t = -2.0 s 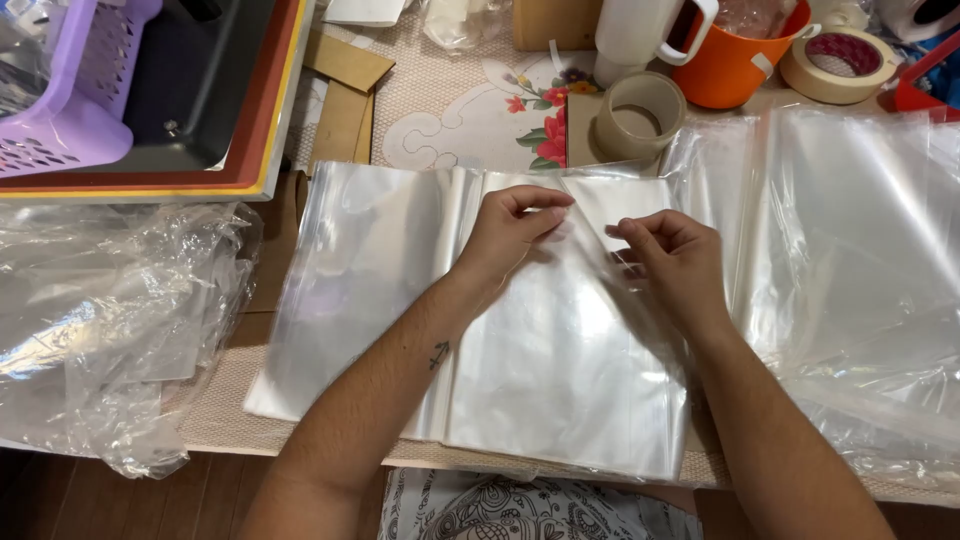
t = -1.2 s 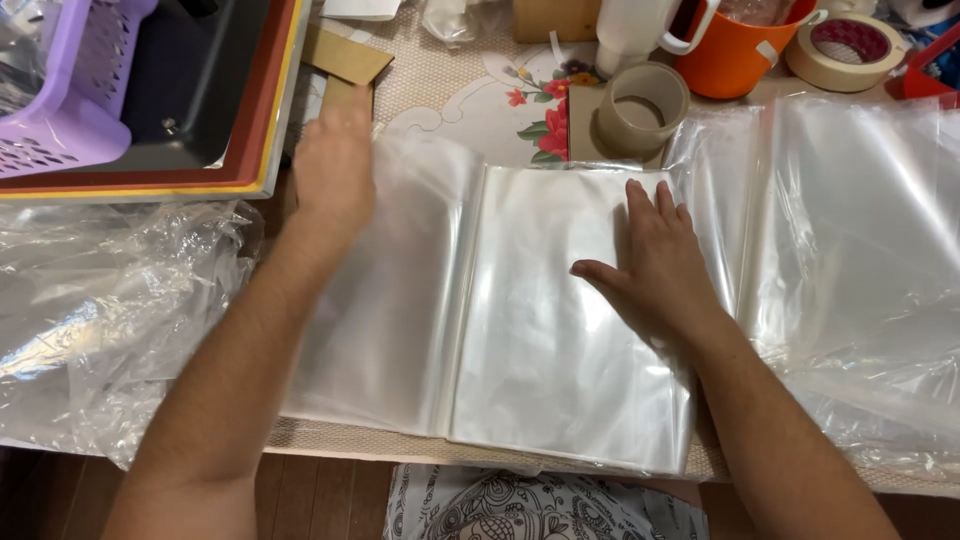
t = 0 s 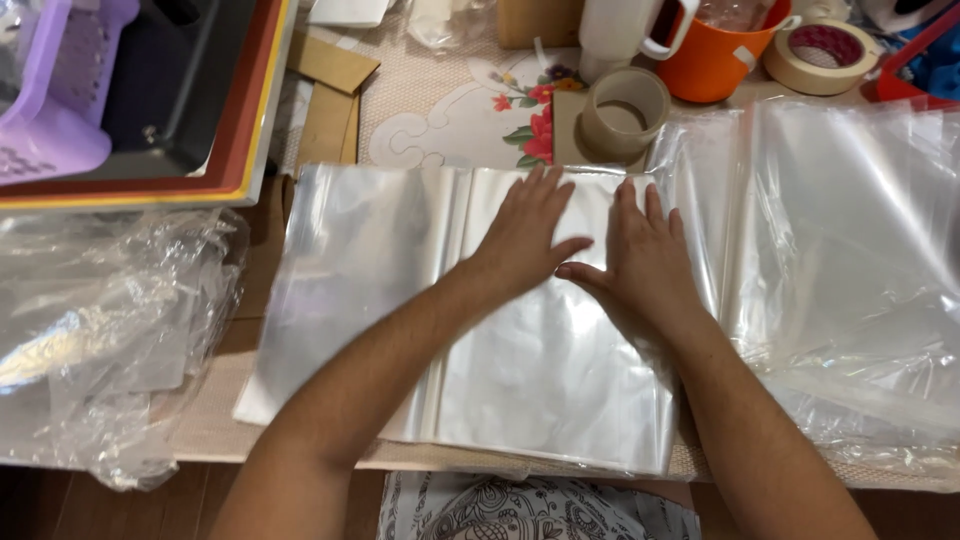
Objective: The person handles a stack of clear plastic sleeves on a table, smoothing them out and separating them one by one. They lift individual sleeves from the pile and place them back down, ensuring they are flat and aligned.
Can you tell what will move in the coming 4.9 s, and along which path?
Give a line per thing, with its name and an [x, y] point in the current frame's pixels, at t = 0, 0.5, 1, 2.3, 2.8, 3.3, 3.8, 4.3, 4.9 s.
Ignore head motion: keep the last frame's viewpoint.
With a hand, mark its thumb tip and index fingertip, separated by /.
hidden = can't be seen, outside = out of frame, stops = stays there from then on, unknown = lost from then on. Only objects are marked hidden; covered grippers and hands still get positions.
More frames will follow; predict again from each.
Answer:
clear plastic sleeves, second bunch: [558, 318] [559, 317] [559, 315] [550, 317] [546, 316] [549, 317] [548, 317] [538, 313] [545, 317]
left hand: [592, 241]/[573, 187] [555, 240]/[571, 193] [545, 234]/[554, 230] [520, 197]/[521, 189] [493, 210]/[513, 243] [481, 225]/[472, 236] [478, 244]/[494, 233] [497, 252]/[499, 254] [487, 256]/[496, 223]
right hand: [548, 269]/[623, 188] [626, 214]/[643, 169] [622, 205]/[646, 178] [578, 236]/[610, 189] [560, 277]/[561, 210] [566, 248]/[622, 180] [575, 252]/[606, 183] [542, 305]/[527, 264] [568, 248]/[616, 192]

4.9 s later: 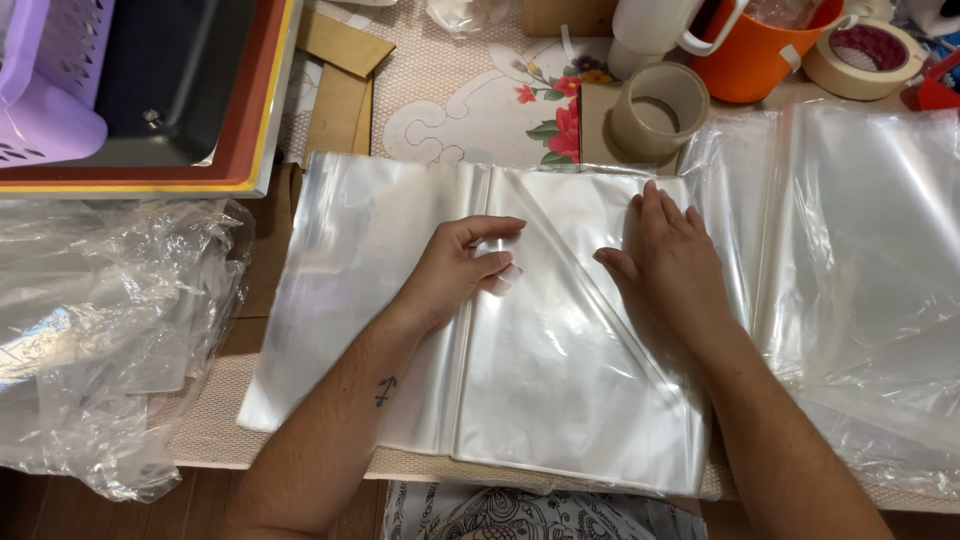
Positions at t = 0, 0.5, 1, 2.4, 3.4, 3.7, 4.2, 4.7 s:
left hand: [508, 257]/[518, 222] [516, 239]/[522, 240] [501, 207]/[532, 241] [515, 245]/[516, 249] [512, 211]/[531, 239] [520, 226]/[529, 246] [508, 249]/[489, 196] [518, 237]/[526, 240]
right hand: [594, 252]/[645, 194] [604, 259]/[658, 170] [589, 269]/[607, 198] [559, 300]/[534, 283] [588, 277]/[604, 210] [575, 283]/[550, 263] [595, 243]/[652, 189] [597, 266]/[624, 198]

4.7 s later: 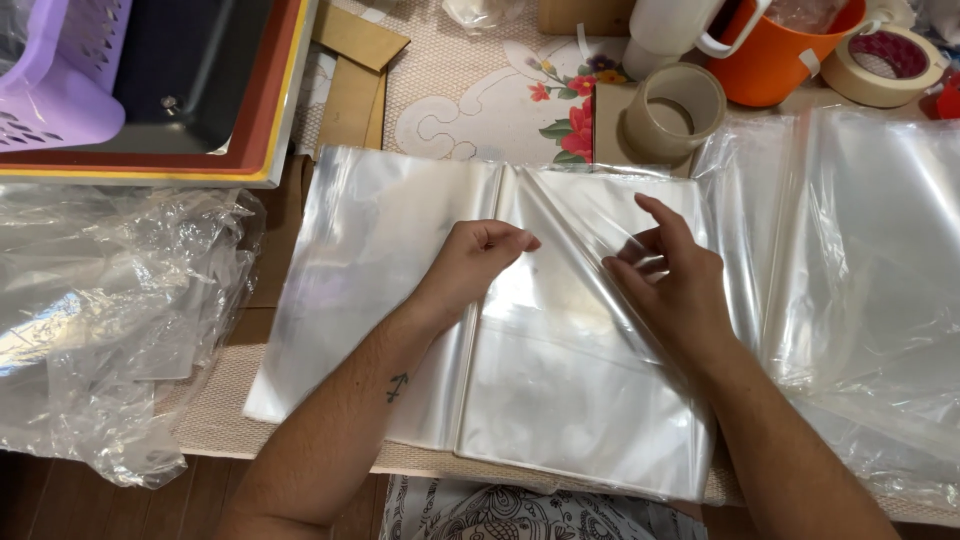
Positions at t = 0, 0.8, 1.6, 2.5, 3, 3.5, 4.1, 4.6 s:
left hand: [532, 235]/[539, 239] [506, 229]/[512, 231] [519, 205]/[539, 235] [530, 249]/[536, 237] [513, 203]/[544, 247] [532, 256]/[533, 255] [526, 251]/[507, 247] [547, 252]/[547, 258]
right hand: [610, 267]/[640, 200] [616, 248]/[673, 189] [583, 316]/[555, 284] [642, 254]/[674, 178] [587, 333]/[569, 289] [566, 315]/[561, 298] [647, 246]/[653, 249] [555, 339]/[548, 333]

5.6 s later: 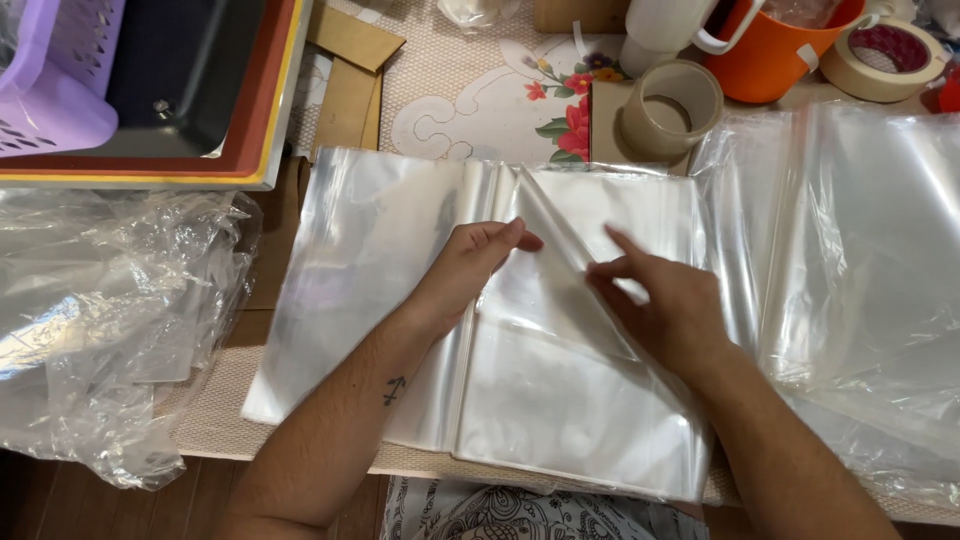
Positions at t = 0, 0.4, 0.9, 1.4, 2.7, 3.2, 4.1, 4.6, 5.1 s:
left hand: [523, 221]/[539, 233] [534, 251]/[535, 252] [524, 256]/[500, 197] [529, 265]/[540, 237] [528, 238]/[536, 238] [537, 254]/[529, 263] [536, 242]/[541, 237] [536, 255]/[530, 263] [528, 259]/[538, 218]
right hand: [598, 277]/[604, 230] [614, 256]/[620, 233] [612, 253]/[647, 200] [606, 264]/[639, 198] [609, 266]/[630, 208] [610, 249]/[643, 201] [615, 258]/[640, 199] [615, 242]/[678, 171] [613, 259]/[638, 198]

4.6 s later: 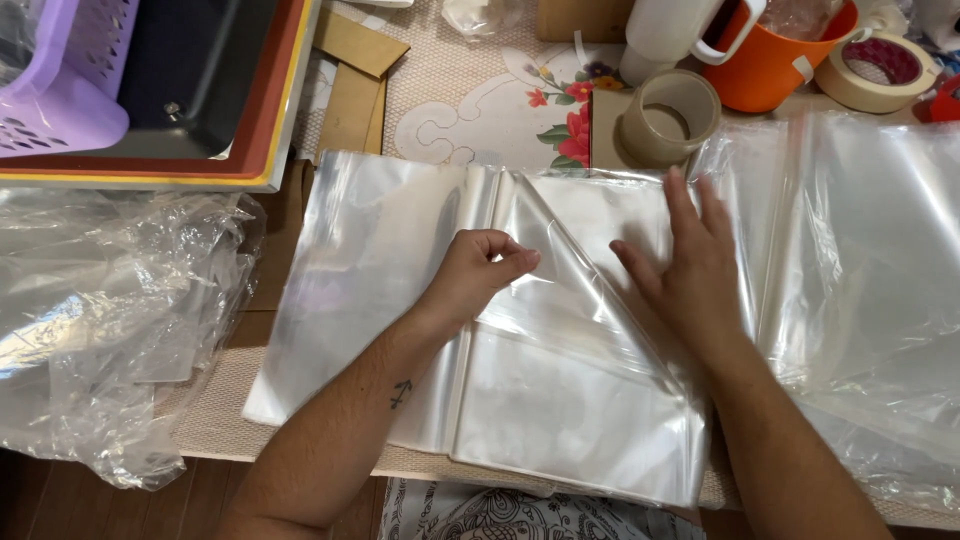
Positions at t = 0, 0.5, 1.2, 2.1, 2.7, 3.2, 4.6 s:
left hand: [538, 258]/[531, 266] [530, 263]/[540, 222] [526, 256]/[540, 246] [533, 250]/[531, 257] [535, 247]/[532, 254] [531, 244]/[531, 252] [516, 246]/[498, 232]
right hand: [616, 245]/[678, 177] [614, 263]/[638, 203] [613, 275]/[647, 209] [605, 259]/[658, 203] [619, 262]/[670, 194] [624, 265]/[615, 222] [543, 350]/[514, 324]

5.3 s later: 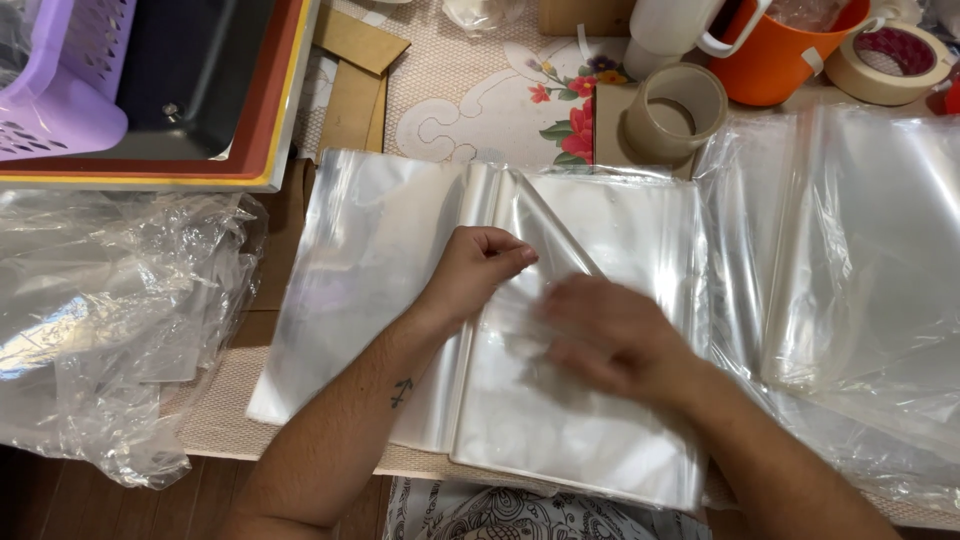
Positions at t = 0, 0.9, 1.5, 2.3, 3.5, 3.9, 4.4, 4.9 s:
clear plastic sleeves, second bunch: [555, 315] [564, 320] [563, 318] [493, 342] [370, 304] stops
left hand: [535, 253]/[534, 259] [523, 257]/[539, 235] [528, 251]/[540, 245] [430, 229]/[437, 193] [547, 156]/[538, 158] [661, 165]/[637, 179] [656, 152]/[611, 193] [646, 233]/[631, 210]
right hand: [556, 357]/[565, 351] [612, 268]/[655, 204] [649, 249]/[704, 178] [614, 267]/[642, 219] [604, 261]/[621, 223] [597, 265]/[699, 201] [669, 226]/[735, 178] [647, 235]/[664, 252]

